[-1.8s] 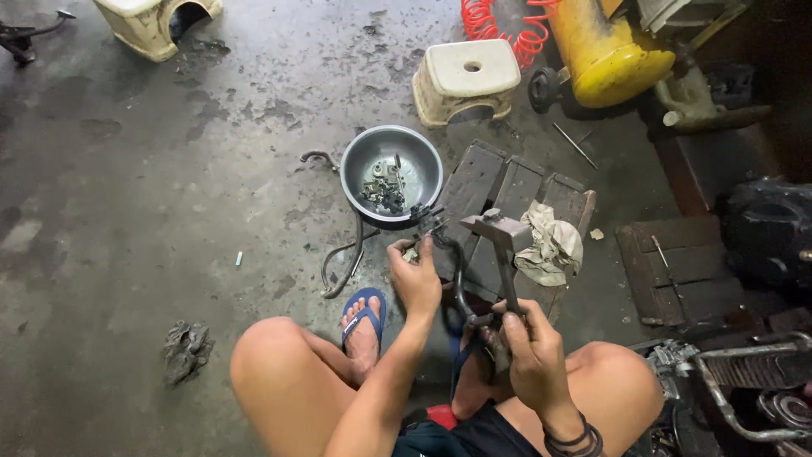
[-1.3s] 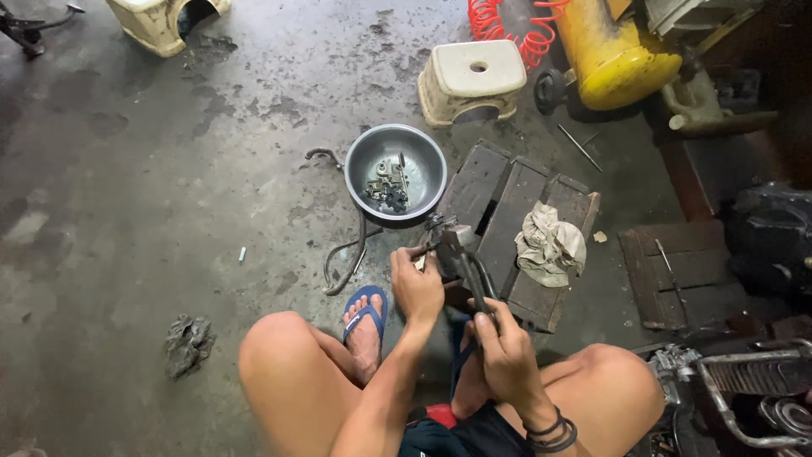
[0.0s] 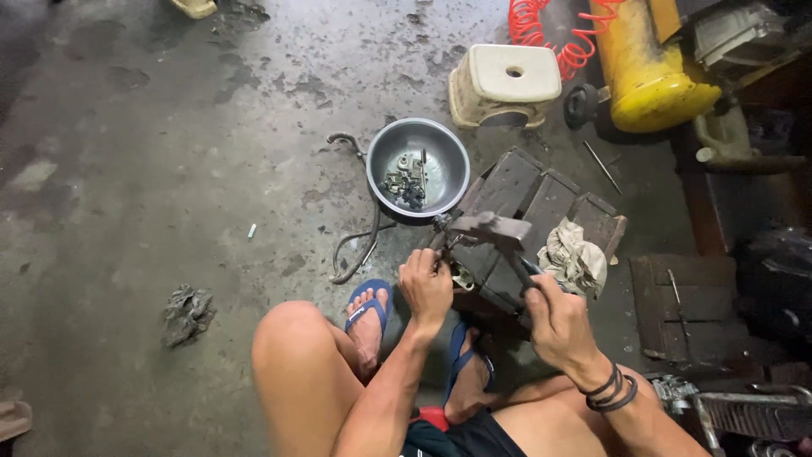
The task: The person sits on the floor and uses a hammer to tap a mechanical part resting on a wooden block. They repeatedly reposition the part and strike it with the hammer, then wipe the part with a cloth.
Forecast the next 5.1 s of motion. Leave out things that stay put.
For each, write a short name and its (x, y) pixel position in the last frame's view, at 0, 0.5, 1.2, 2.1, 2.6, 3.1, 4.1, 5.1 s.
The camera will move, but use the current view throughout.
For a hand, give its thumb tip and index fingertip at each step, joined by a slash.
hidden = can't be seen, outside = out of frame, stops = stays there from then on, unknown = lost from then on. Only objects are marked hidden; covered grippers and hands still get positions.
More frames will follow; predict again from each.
metal hammer: (518, 255) (488, 266) (525, 243) (572, 197) (570, 237) stops
mechanical part with black hose: (450, 244) (452, 242) (450, 240) (477, 239) (590, 298) (611, 300) (638, 277) (650, 297)
left hand: (443, 261)/(439, 265) (444, 259)/(438, 266) (444, 258)/(438, 264) (460, 254)/(457, 257) (525, 300)/(522, 307) (551, 292)/(545, 289) (588, 322)/(549, 314) (584, 332)/(552, 326)
right hand: (528, 291)/(523, 292) (524, 291)/(524, 290) (536, 280)/(531, 295) (584, 234)/(584, 227) (565, 249)/(580, 233) (553, 305)/(561, 258) (631, 279)/(616, 254) (643, 292)/(618, 260)

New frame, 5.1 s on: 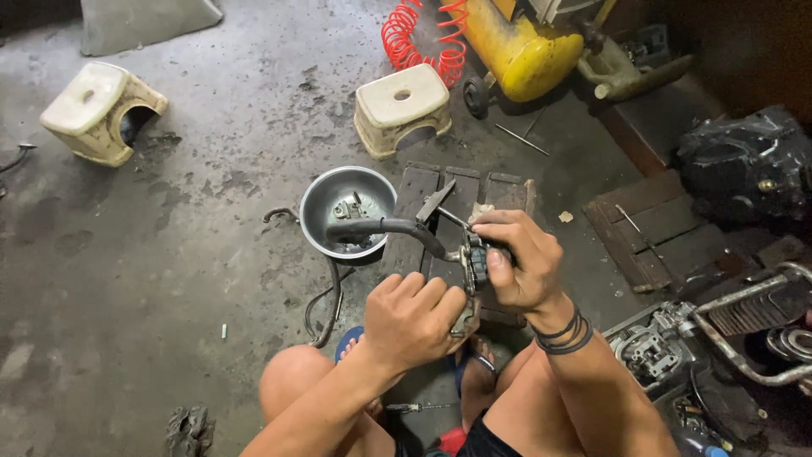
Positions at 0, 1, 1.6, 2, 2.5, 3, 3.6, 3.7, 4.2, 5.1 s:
mechanical part with black hose: (471, 260) (491, 257) (489, 259) (486, 256) (461, 251) (444, 262) stops
dirty beige cloth: (487, 216) (487, 216) (487, 216) (487, 216) (487, 216) (487, 216) (500, 241) (524, 210) (486, 245) (452, 211)
left hand: (467, 310)/(443, 315) (462, 302)/(442, 301) (477, 312)/(444, 311) (477, 320)/(444, 324) (443, 297)/(439, 273) (410, 242)/(419, 217) (353, 219)/(414, 194) (352, 213)/(414, 187) (355, 198)/(414, 161) (449, 253)/(459, 266)
right hand: (495, 253)/(475, 232) (487, 235)/(473, 217) (459, 252)/(459, 238) (462, 261)/(466, 239) (458, 235)/(468, 231) (510, 209)/(510, 195) (528, 203)/(530, 199) (562, 182)/(560, 171) (449, 263)/(445, 234) (461, 166)/(459, 162)

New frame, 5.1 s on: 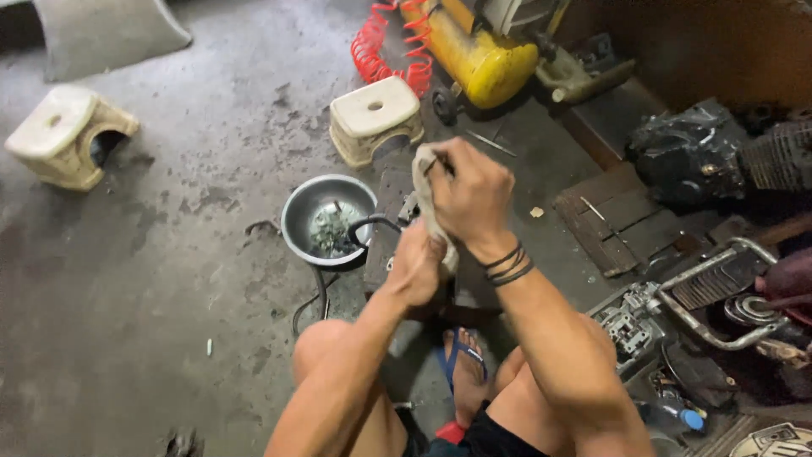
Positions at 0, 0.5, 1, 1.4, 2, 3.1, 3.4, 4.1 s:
dirty beige cloth: (431, 203) (452, 224) (480, 207) (422, 268) (429, 247) (393, 239) (433, 207) (504, 178)
left hand: (431, 243)/(441, 256) (471, 286)/(456, 240) (447, 260)/(460, 240) (426, 223)/(401, 173) (451, 224)/(385, 174) (306, 204)/(362, 219) (385, 201)/(406, 171) (393, 209)/(453, 186)
right hand: (436, 160)/(434, 157) (453, 166)/(451, 159) (485, 153)/(484, 153) (435, 243)/(431, 247) (443, 230)/(446, 225) (430, 234)/(416, 209) (443, 219)/(435, 204) (504, 179)/(504, 158)

